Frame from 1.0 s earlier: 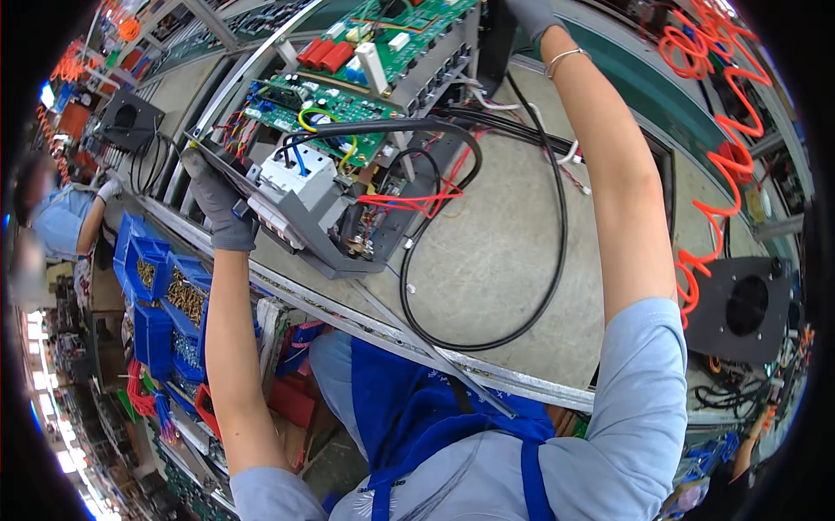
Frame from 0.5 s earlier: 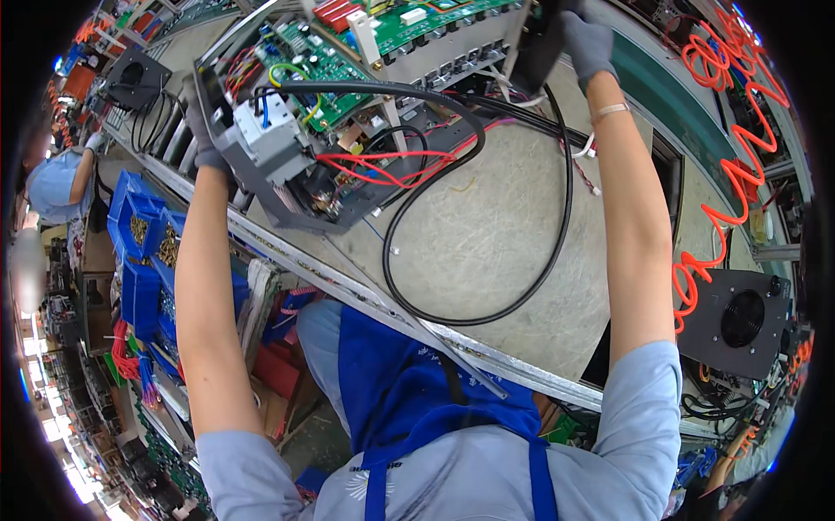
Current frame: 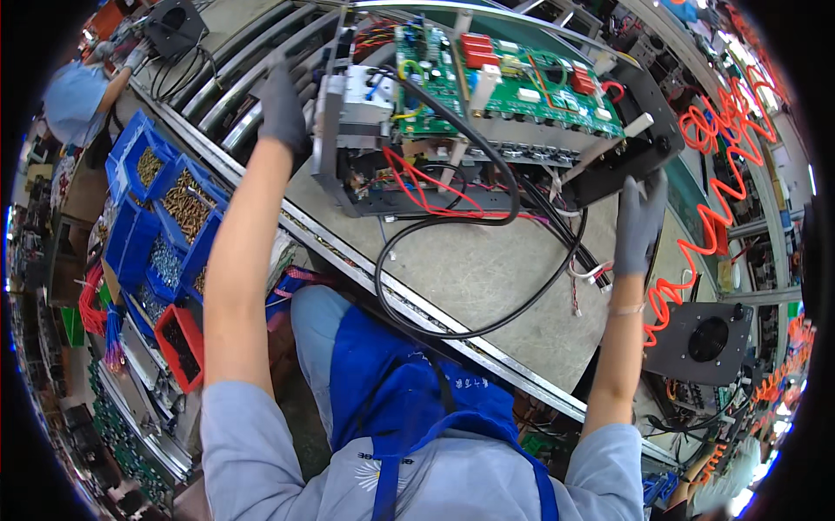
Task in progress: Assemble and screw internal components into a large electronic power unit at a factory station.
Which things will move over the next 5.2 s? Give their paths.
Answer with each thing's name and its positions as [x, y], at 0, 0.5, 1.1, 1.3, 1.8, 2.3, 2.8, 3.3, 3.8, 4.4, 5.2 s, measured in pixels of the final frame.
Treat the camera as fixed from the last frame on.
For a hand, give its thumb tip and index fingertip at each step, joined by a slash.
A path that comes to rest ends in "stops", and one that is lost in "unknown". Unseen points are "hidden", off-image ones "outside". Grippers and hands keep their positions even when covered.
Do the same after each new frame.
thin black cable with white connectors and blue lead: [459, 180] [460, 209] [460, 246] [456, 252] [515, 248] [498, 249] [402, 289] [410, 196] [408, 189] hidden hidden
left hand: [276, 58]/[296, 61] [356, 267]/[323, 246] [376, 208]/[356, 173] [379, 218]/[358, 177] [380, 230]/[364, 203] [369, 230]/[353, 219] [355, 292]/[369, 239] [362, 239]/[344, 220] [400, 231]/[388, 226] [417, 228]/[398, 211] [304, 334]/[298, 320]
right hand: [632, 183]/[651, 169] [427, 229]/[432, 206] [468, 254]/[466, 243] [446, 298]/[445, 290] [565, 258]/[545, 252] [550, 255]/[542, 230] [423, 279]/[418, 282] [436, 174]/[435, 170] [426, 166]/[422, 158] [461, 331]/[469, 303] [497, 384]/[505, 363]

